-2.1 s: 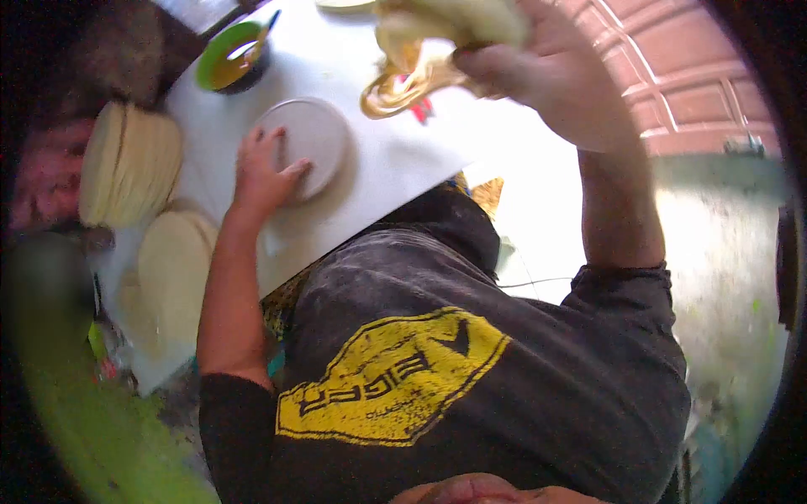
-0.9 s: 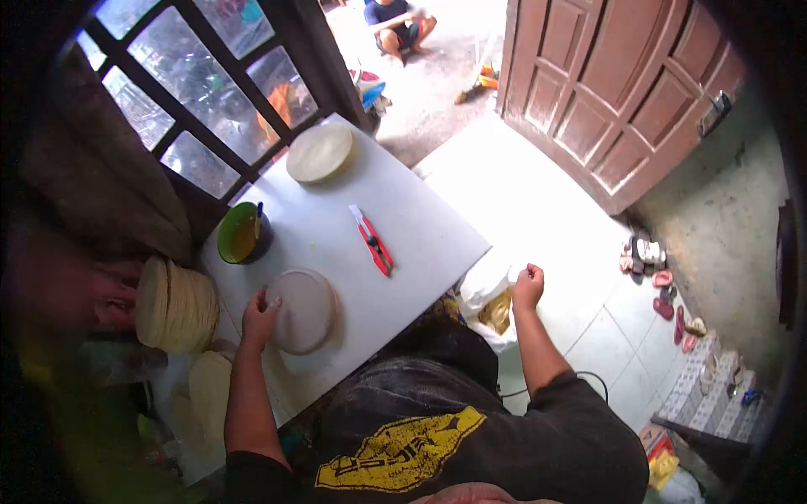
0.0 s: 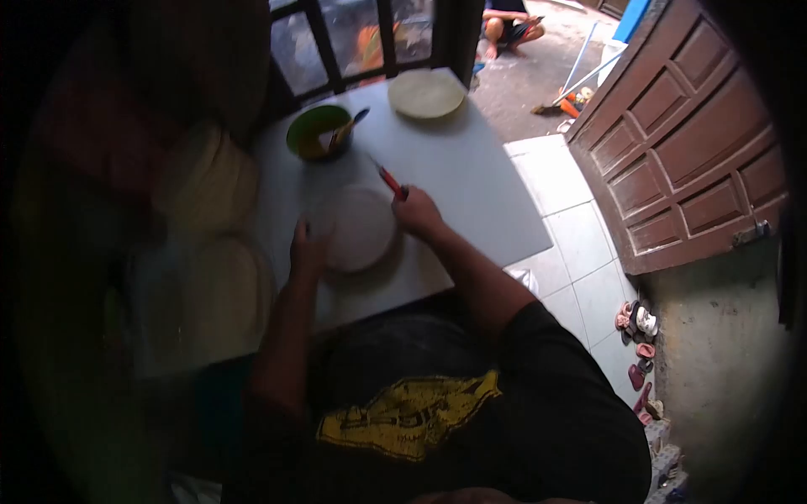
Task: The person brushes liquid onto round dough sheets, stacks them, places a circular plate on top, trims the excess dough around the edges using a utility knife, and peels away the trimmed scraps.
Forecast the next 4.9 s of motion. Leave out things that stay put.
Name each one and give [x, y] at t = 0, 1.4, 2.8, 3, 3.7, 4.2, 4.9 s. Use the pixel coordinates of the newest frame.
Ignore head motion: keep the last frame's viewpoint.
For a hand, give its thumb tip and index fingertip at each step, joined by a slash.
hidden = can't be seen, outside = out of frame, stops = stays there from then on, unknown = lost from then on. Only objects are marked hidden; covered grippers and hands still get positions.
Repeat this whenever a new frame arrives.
round gray plate: [352, 228] [488, 202] stops
red utility knife: [392, 184] [536, 201] [491, 199] stops
trimmed stack of dough rounds: hidden [358, 230] [355, 230] [345, 230] [445, 109] [430, 88] [429, 89]
left hand: [335, 228]/[309, 215] [471, 245]/[479, 239] [336, 275]/[329, 255] [319, 262]/[308, 246] [417, 127]/[417, 127] [406, 88]/[402, 91] [419, 99]/[395, 88]
right hand: [397, 202]/[402, 200] [534, 216]/[544, 208] [365, 204]/[375, 196] [345, 206]/[352, 193] [459, 87]/[463, 91] [442, 75]/[447, 80] [448, 76]/[452, 75]

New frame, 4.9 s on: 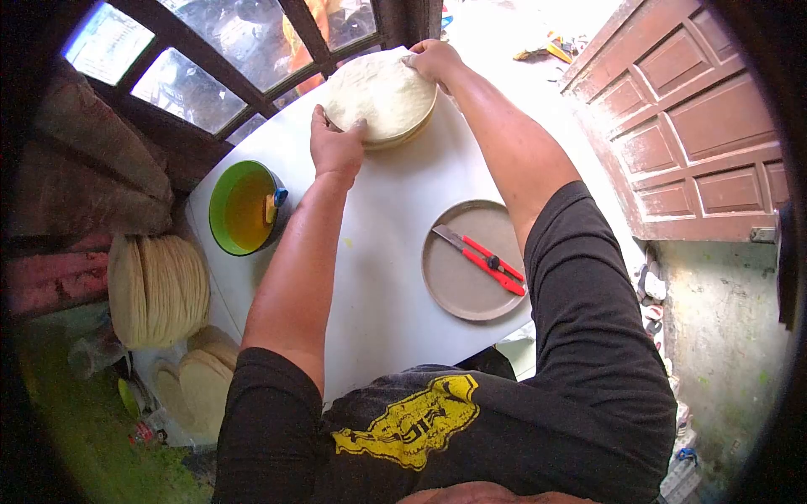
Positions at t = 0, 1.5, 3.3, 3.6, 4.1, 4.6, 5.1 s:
blue-tipped pastry brush: [274, 204] [274, 204] [274, 204] [274, 204] [274, 204] [274, 204] [234, 194]
round dough sheet: [125, 290] hidden [150, 431] [249, 413] [329, 319] stops
left hand: [365, 120]/[329, 106] [264, 436]/[248, 427] [126, 437]/[115, 422] [204, 411]/[200, 394] [281, 299]/[279, 293] [264, 284]/[254, 271] [227, 240]/[232, 231]
right hand: [403, 61]/[409, 56] outside [125, 431]/[113, 404] [234, 390]/[237, 365] [325, 264]/[329, 252] [288, 230]/[315, 192] [220, 205]/[236, 195]

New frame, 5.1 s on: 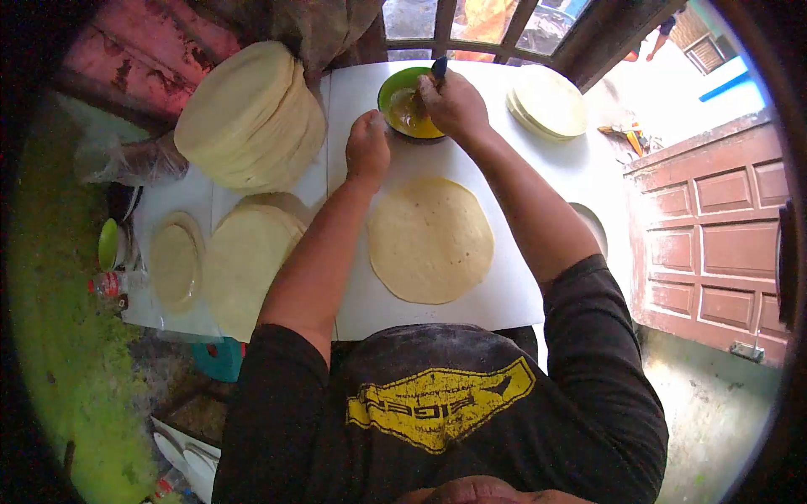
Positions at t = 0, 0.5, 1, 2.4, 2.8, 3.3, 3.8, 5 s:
blue-tipped pastry brush: [431, 83] [426, 86] [426, 96] [428, 249] [455, 255] [364, 262] [306, 294] [301, 300]
left hand: [380, 117]/[377, 115] [361, 109]/[385, 110] [360, 122]/[380, 121] [390, 316]/[384, 286] [306, 339]/[294, 315] [288, 340]/[282, 322] [284, 342]/[277, 322] [271, 332]/[268, 320]
right hand: [422, 81]/[432, 86] [422, 74]/[421, 82] [424, 85]/[420, 93] [421, 258]/[424, 248] [452, 262]/[451, 251] [365, 264]/[343, 257] [299, 312]/[298, 301] [300, 326]/[295, 306]

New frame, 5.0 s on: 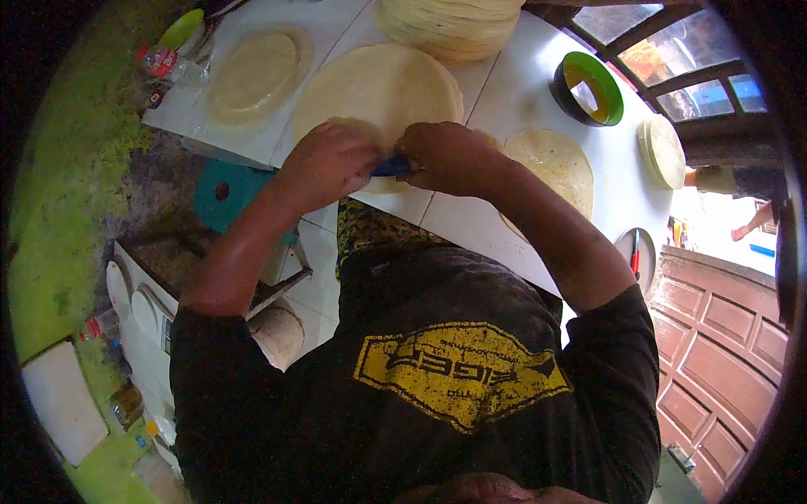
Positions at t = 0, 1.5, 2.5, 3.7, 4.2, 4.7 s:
blue-tipped pastry brush: [426, 159] [428, 41] outside outside outside [600, 15]
round dough sheet: [375, 111] [368, 91] [372, 16] outside [369, 0] outside
round dough sheet: hidden hidden [374, 63] [374, 47] [378, 65] [368, 108]
left hand: [366, 174]/[372, 159] [308, 86]/[312, 75] [283, 5]/outside outside outside outside
right hand: [410, 183]/[411, 162] [407, 66]/[416, 47] outside outside outside outside

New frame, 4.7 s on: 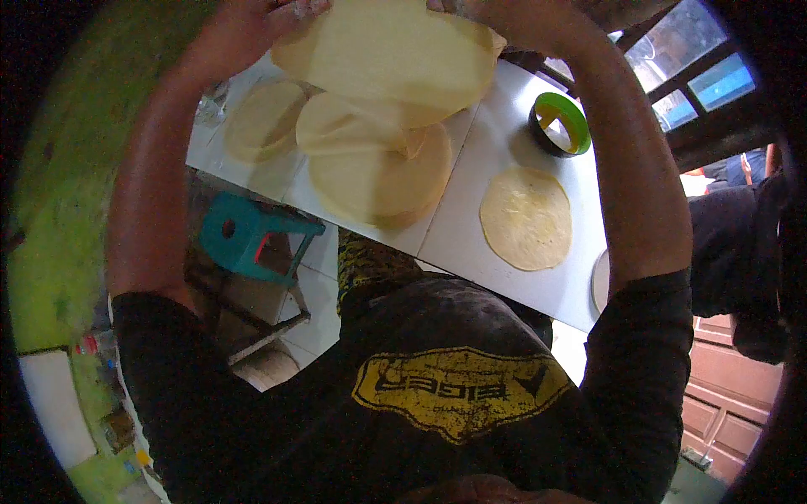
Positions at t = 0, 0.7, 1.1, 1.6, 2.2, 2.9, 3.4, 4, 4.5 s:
blue-tipped pastry brush: [551, 55] [629, 128] [581, 238] [573, 272] [569, 274] [547, 182] [536, 246] [549, 193] [407, 162]
round dough sheet: [385, 53] [552, 150] [536, 192] [530, 209] [529, 212] stops
round dough sheet: [359, 139] [359, 139] [359, 139] [359, 139] [359, 139] [359, 139] [359, 139] [359, 139] [362, 166]
left hand: [319, 8]/[317, 12] [545, 101]/[530, 102] [510, 209]/[517, 200] [497, 241]/[507, 233] [497, 247]/[503, 240] [484, 249]/[491, 236] [482, 246]/[488, 234] [370, 203]/[375, 173] [339, 187]/[344, 174]
right hand: [438, 14]/[458, 2] [614, 137]/[617, 127] [572, 237]/[570, 229] [558, 267]/[561, 264] [554, 271]/[556, 268] [540, 179]/[547, 164] [533, 246]/[532, 236] [533, 201]/[531, 190] [403, 170]/[399, 153]

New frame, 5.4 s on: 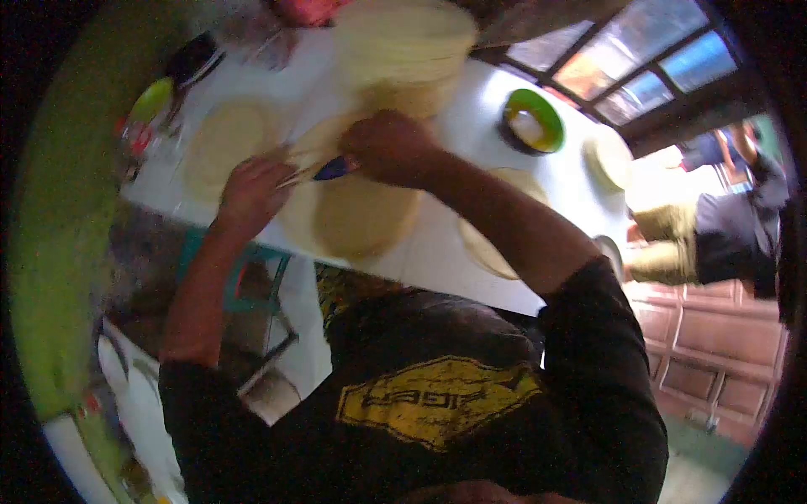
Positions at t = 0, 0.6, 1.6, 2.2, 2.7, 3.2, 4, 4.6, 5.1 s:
blue-tipped pastry brush: [353, 163] [488, 59] [577, 213] [550, 187] [552, 184] [553, 192] [542, 179] [506, 262] [545, 195]
round dough sheet: [330, 164] [399, 68] [527, 235] [509, 223] stops
left hand: [286, 191]/[286, 167] [309, 35]/[303, 28] [516, 197]/[508, 190] [505, 173]/[497, 170] [499, 168]/[491, 165] [484, 218]/[485, 176] [499, 278]/[512, 241] [430, 295]/[441, 272] [369, 248]/[376, 221]
right hand: [358, 168]/[359, 157] [486, 79]/[488, 49] [570, 222]/[571, 215] [546, 191]/[547, 190] [546, 189]/[547, 187] [551, 202]/[550, 197] [536, 186]/[541, 189] [503, 264]/[505, 254] [540, 194]/[540, 198]

